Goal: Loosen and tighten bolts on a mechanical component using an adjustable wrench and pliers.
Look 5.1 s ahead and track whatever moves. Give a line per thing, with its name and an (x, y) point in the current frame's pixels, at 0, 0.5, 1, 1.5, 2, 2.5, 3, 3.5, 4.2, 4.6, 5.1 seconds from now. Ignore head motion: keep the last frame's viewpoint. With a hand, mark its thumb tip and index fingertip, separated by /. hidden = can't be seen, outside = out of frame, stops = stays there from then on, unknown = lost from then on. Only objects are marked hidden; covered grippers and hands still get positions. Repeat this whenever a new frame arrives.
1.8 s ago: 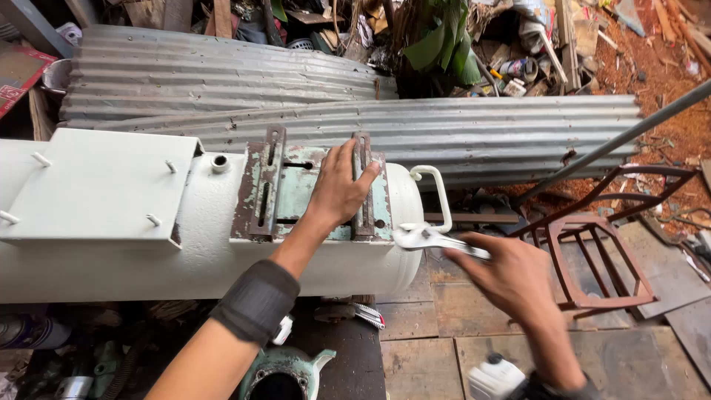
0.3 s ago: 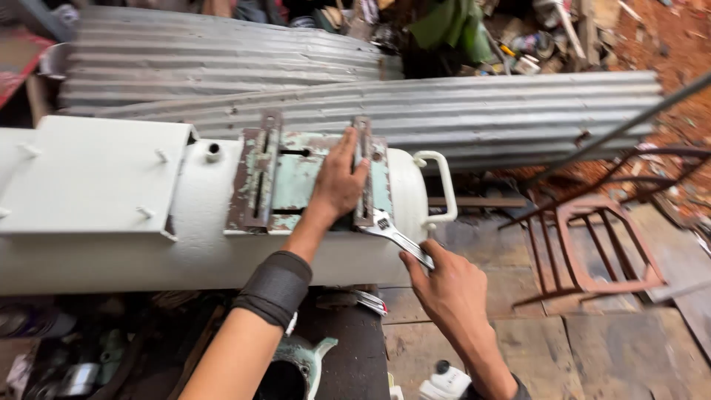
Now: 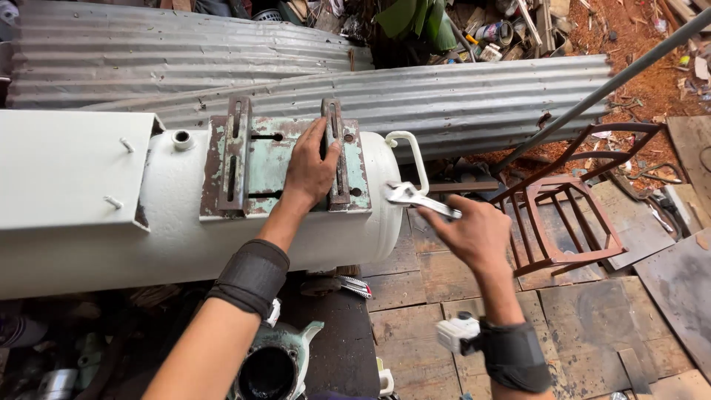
silver adjustable wrench: (424, 201) (429, 219) (335, 344) (352, 309) (355, 321) (353, 317) (357, 298) (354, 301) (355, 301) (360, 303) (354, 298)
left hand: (337, 144)/(321, 116) (401, 361)/(405, 332) (242, 339)/(246, 320) (281, 382)/(283, 330) (284, 377)/(285, 326) (281, 376)/(282, 328) outside outside outside outside/(379, 399) outside
right hand: (419, 215)/(447, 203) (429, 231)/(453, 256) (333, 358)/(365, 348) (348, 320)/(365, 314) (359, 335)/(366, 329) (368, 326)/(372, 325) (374, 303)/(376, 299) (371, 295)/(372, 290) (371, 304)/(372, 299) (378, 301)/(379, 294) (369, 301)/(371, 296)

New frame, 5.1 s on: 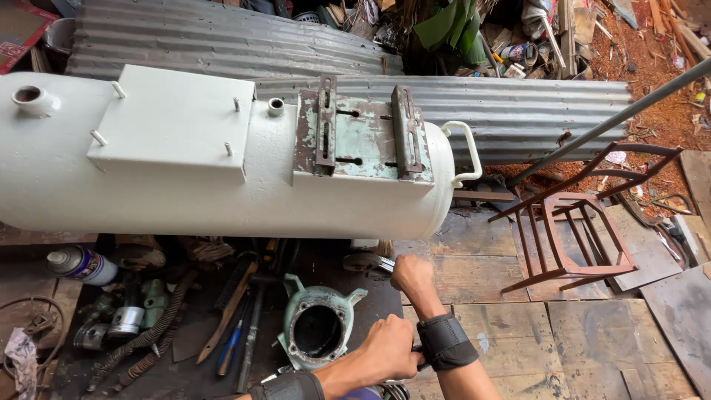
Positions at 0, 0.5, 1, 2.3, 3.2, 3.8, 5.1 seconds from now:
silver adjustable wrench: (388, 267) (391, 263) (464, 256) (432, 162) (446, 227) (418, 212) (453, 240)
left hand: (417, 359)/(399, 353) (405, 367)/(394, 356) (387, 192)/(382, 191) (408, 135)/(392, 112) (408, 135)/(392, 113) (407, 136)/(391, 112) (403, 130)/(388, 106)
right hand: (402, 270)/(403, 267) (398, 281)/(400, 278) (467, 261)/(485, 265) (436, 149)/(457, 159) (460, 239)/(455, 253) (427, 222)/(421, 238) (456, 221)/(446, 238)

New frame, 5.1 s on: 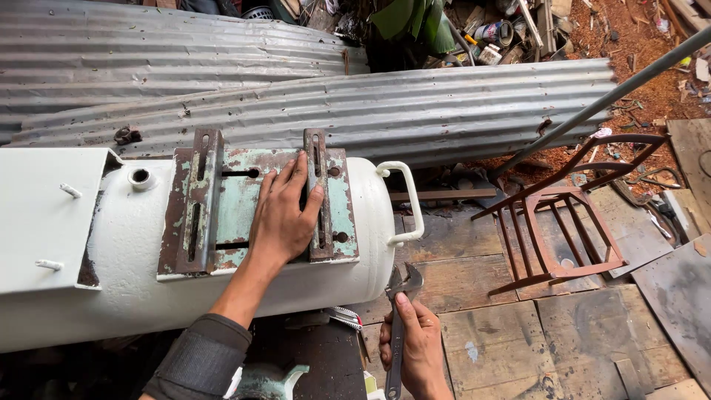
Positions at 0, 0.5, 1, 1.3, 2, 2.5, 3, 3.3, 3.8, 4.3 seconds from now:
silver adjustable wrench: (398, 320) (389, 329) (387, 327) (384, 297) (353, 279) (355, 264) (358, 264) (376, 225) (400, 279) (394, 286)
right hand: (401, 295)/(391, 316) (391, 304)/(382, 328) (391, 300)/(380, 325) (387, 308)/(383, 294) (355, 296)/(356, 273) (361, 276)/(363, 246) (358, 273)/(360, 243) (378, 225)/(356, 214) (390, 272)/(392, 273) (392, 278)/(390, 286)

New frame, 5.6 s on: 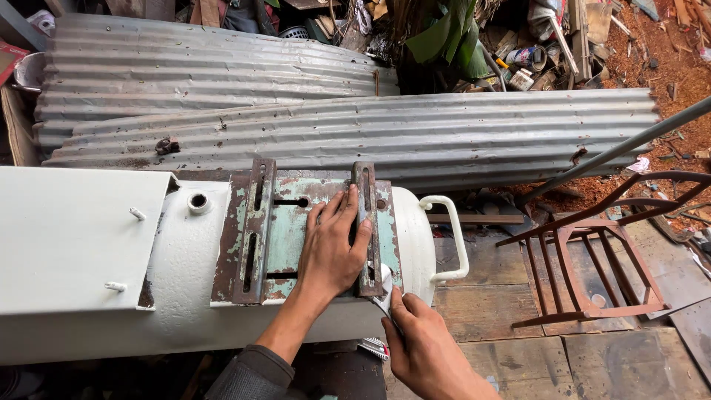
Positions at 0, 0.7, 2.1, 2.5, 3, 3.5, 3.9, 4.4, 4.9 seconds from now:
silver adjustable wrench: (388, 308) (401, 263) (424, 268) (424, 307) (391, 319) (377, 320) (380, 318) (389, 306) (398, 289)
left hand: (367, 224)/(351, 190) (376, 238)/(344, 185) (371, 230)/(347, 186) (368, 230)/(345, 185) (366, 227)/(343, 183) (366, 225)/(342, 182) (366, 225)/(342, 183) (367, 229)/(343, 185) (371, 231)/(343, 183)
right hand: (387, 324)/(391, 292) (413, 266)/(388, 252) (432, 279)/(421, 253) (429, 321)/(429, 294) (387, 358)/(400, 300) (357, 369)/(387, 302) (364, 364)/(387, 295) (392, 337)/(388, 287) (414, 323)/(394, 274)

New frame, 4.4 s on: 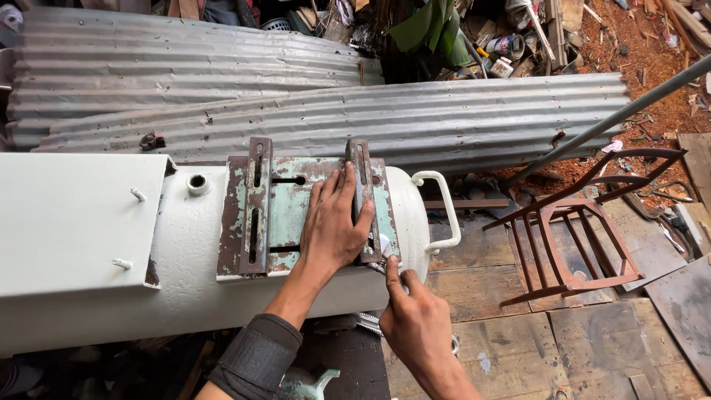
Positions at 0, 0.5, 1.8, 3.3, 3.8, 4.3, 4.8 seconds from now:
silver adjustable wrench: (393, 276) (401, 260) (391, 216) (387, 281) (383, 278) (410, 259) (420, 248)
left hand: (370, 204)/(345, 165) (374, 206)/(344, 163) (372, 203)/(346, 159) (369, 182)/(339, 129) (370, 181)/(346, 131) (373, 184)/(349, 133) (373, 186)/(349, 137)
right hand: (397, 304)/(392, 257) (417, 291)/(397, 246) (401, 209)/(397, 202) (372, 307)/(393, 266) (378, 318)/(397, 265) (412, 276)/(399, 234) (398, 237)/(411, 251)

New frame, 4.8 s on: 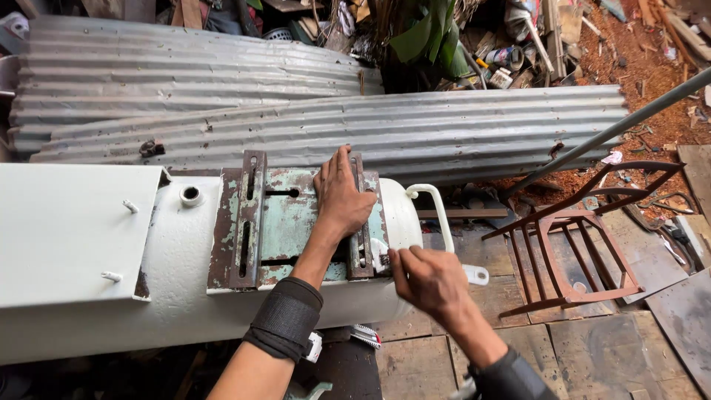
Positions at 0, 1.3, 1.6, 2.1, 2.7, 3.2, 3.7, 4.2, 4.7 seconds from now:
silver adjustable wrench: (413, 266) (426, 226) (433, 272) (411, 278) (391, 287) (406, 274) (387, 229) (388, 228) (419, 217)
right hand: (391, 254)/(404, 268) (410, 220)/(443, 228) (445, 287)/(443, 279) (405, 281)/(401, 265) (386, 296)/(389, 274) (413, 276)/(396, 256) (395, 229)/(395, 220) (399, 215)/(400, 212) (430, 209)/(434, 209)

